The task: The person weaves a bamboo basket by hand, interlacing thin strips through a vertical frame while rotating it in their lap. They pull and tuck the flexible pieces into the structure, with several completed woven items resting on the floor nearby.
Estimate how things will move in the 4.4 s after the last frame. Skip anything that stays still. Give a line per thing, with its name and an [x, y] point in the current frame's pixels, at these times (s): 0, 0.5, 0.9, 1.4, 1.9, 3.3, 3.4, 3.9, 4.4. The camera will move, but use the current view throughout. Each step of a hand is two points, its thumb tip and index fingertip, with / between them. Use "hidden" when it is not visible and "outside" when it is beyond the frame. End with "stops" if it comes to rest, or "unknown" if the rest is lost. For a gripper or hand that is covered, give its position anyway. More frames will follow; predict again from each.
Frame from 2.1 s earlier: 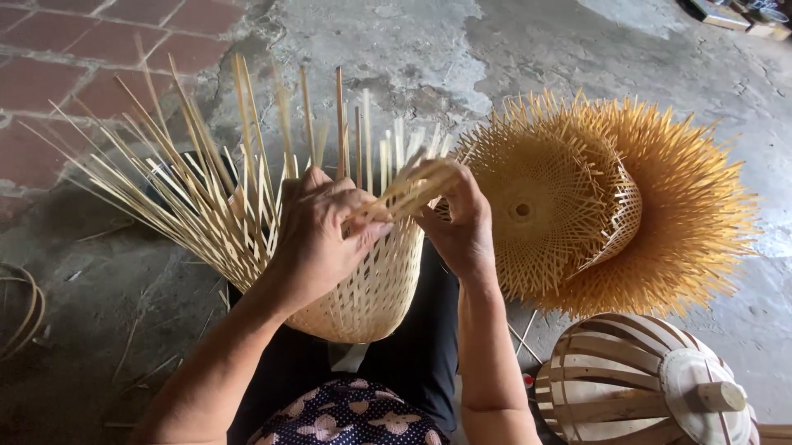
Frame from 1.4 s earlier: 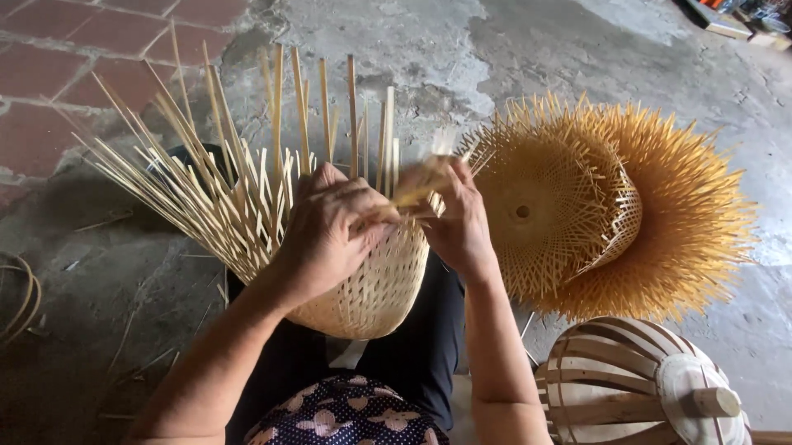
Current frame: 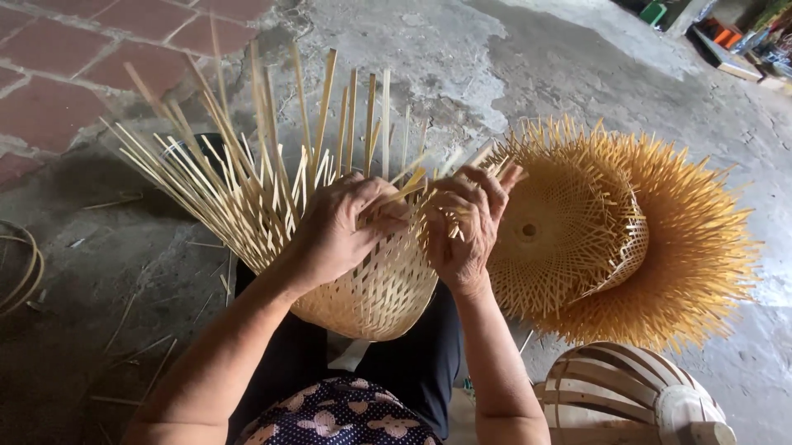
left hand: [404, 225]/[398, 210] [413, 238]/[405, 230] [409, 216]/[403, 212] [390, 206]/[397, 166] [353, 242]/[340, 232] [366, 244]/[353, 233] [370, 245]/[358, 233] [372, 234]/[362, 227] [360, 244]/[359, 230]
right hand: [432, 201]/[429, 198] [427, 203]/[435, 197] [413, 198]/[423, 166] [422, 188]/[425, 183] [429, 185]/[429, 170] [411, 191]/[415, 188] [411, 192]/[415, 187] [438, 187]/[432, 156] [429, 185]/[431, 168]

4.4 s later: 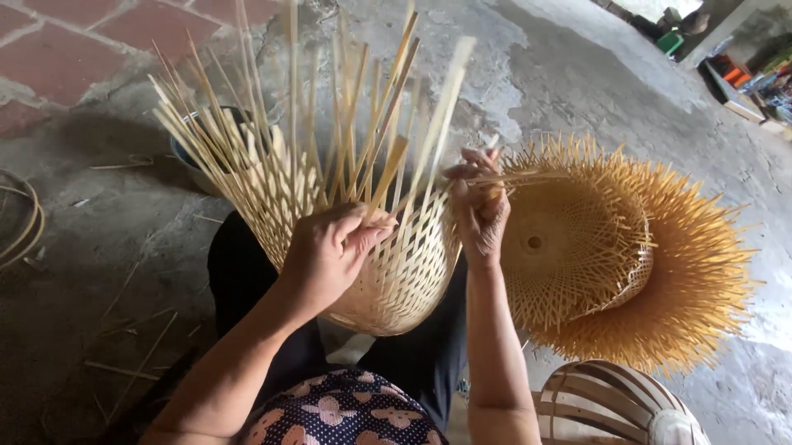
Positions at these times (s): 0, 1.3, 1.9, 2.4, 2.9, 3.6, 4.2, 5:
left hand: [384, 232]/[386, 218] [396, 252]/[389, 262] [396, 258]/[395, 264] [401, 258]/[400, 260] [399, 245]/[393, 248] [396, 246]/[386, 239] stops
right hand: [454, 181]/[458, 165] [425, 203]/[433, 180] [424, 212]/[437, 200] [405, 226]/[420, 198] [422, 231]/[427, 189] [428, 222]/[449, 186] [416, 231]/[427, 196] [427, 230]/[442, 195]

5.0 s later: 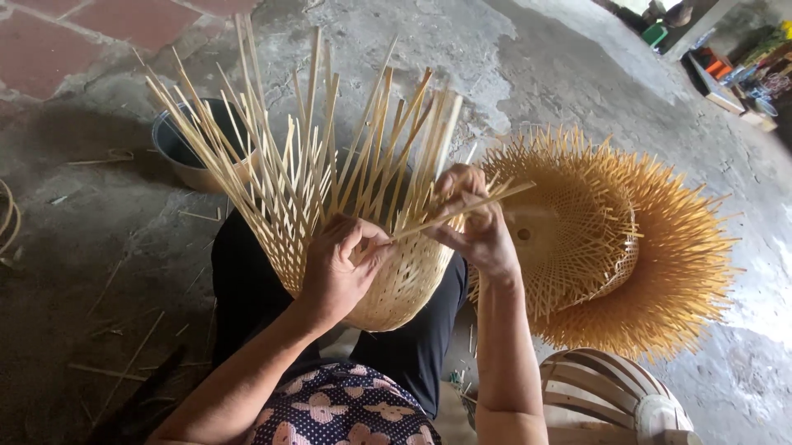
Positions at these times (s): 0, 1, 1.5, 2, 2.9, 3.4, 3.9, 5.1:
left hand: [393, 250]/[379, 239] [392, 244]/[378, 232] [382, 241]/[382, 230] [370, 224]/[363, 204] [388, 242]/[379, 220] [397, 245]/[393, 242] [385, 242]/[392, 247] [398, 236]/[398, 224]
right hand: [422, 229]/[437, 194] [418, 237]/[433, 214] [441, 193]/[451, 178] [464, 184]/[466, 182] [428, 181]/[433, 174] [427, 196]/[432, 172] [422, 211]/[433, 201] [449, 193]/[452, 171]

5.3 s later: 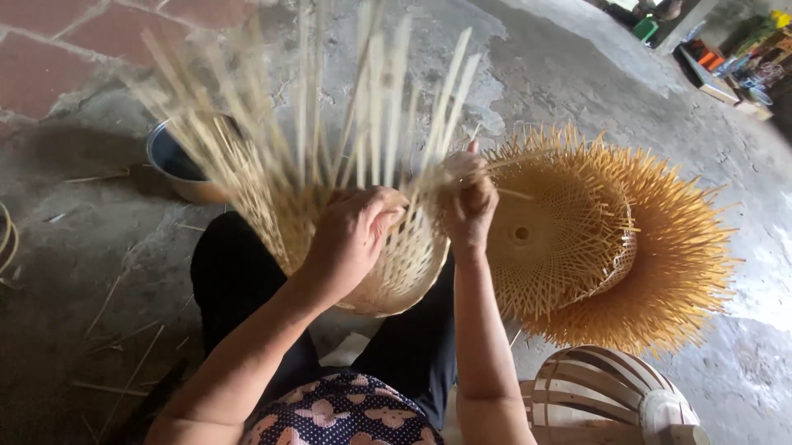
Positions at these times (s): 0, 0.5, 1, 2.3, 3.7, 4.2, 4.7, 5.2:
left hand: [402, 220]/[406, 210] [395, 214]/[387, 206] [406, 227]/[389, 225] [390, 245]/[387, 217] [384, 253]/[386, 254] [387, 248]/[378, 240] [379, 244]/[373, 236] [379, 242]/[380, 235]
right hand: [451, 180]/[452, 172] [425, 185]/[429, 193] [423, 191]/[426, 192] [419, 194]/[423, 198] [414, 238]/[415, 213] [398, 245]/[405, 224] [413, 206]/[433, 207] [417, 209]/[426, 173]

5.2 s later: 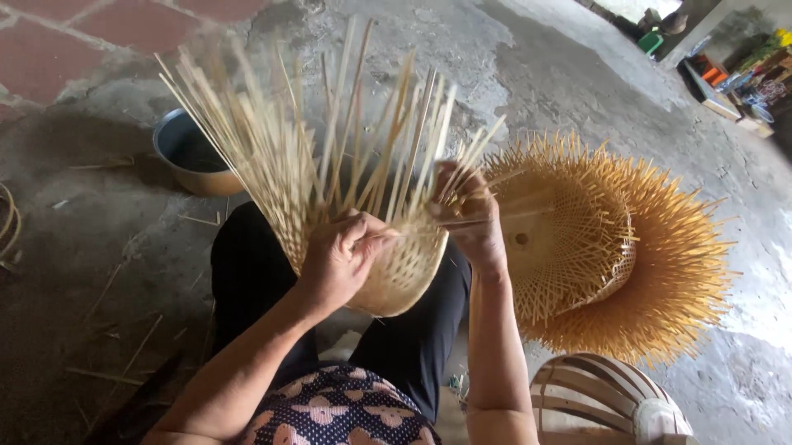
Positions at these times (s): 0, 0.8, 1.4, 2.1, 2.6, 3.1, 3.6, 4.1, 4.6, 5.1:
partly woven pale bamboo basket: [361, 227] [370, 252] [365, 230] [366, 230] [367, 233] stops
left hand: [389, 240]/[390, 234] [409, 255]/[413, 259] [402, 254]/[405, 251] [397, 239]/[391, 231] [400, 254]/[393, 225] [394, 248]/[391, 229] [396, 255]/[392, 234] [393, 235]/[391, 237] [396, 244]/[392, 235] [395, 246]/[395, 243]
right hand: [427, 209]/[438, 173] [425, 213]/[433, 205] [405, 223]/[421, 199] [431, 202]/[442, 195] [433, 205]/[436, 193] [434, 202]/[457, 160] [428, 209]/[429, 189] [476, 181]/[481, 188] [450, 189]/[453, 158] [418, 216]/[424, 194]

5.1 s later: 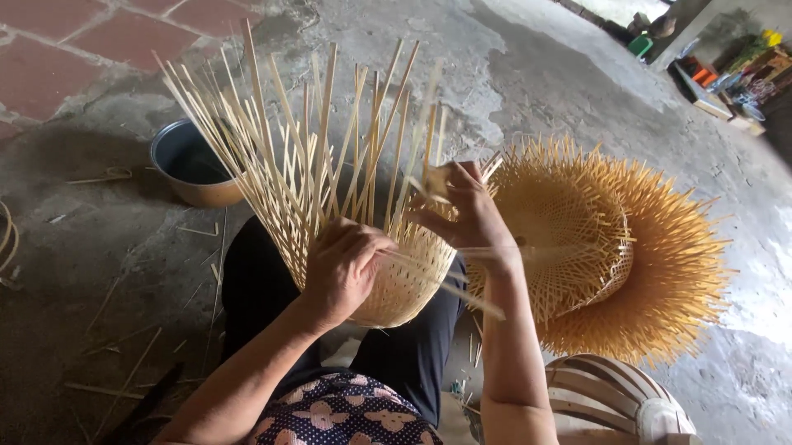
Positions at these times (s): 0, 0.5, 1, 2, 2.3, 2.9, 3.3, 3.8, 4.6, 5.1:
partly woven pale bamboo basket: [364, 240] [360, 238] [361, 237] [358, 232] [359, 229] [356, 234] [355, 235] [353, 238] [354, 240] [337, 234]
left hand: [386, 250]/[386, 247] [389, 247]/[380, 236] [383, 245]/[381, 235] [397, 247]/[387, 217] [399, 249]/[392, 217] [374, 261]/[380, 254] [376, 259]/[383, 258] [383, 253]/[378, 252] [393, 233]/[381, 223] [329, 242]/[321, 240]
right hand: [409, 220]/[414, 198] [419, 235]/[426, 220] [430, 201]/[438, 192] [423, 197]/[421, 182] [426, 192]/[430, 168] [407, 215]/[412, 190] [400, 224]/[405, 190] [404, 241]/[412, 231] [415, 219]/[436, 181] [365, 213]/[375, 180]

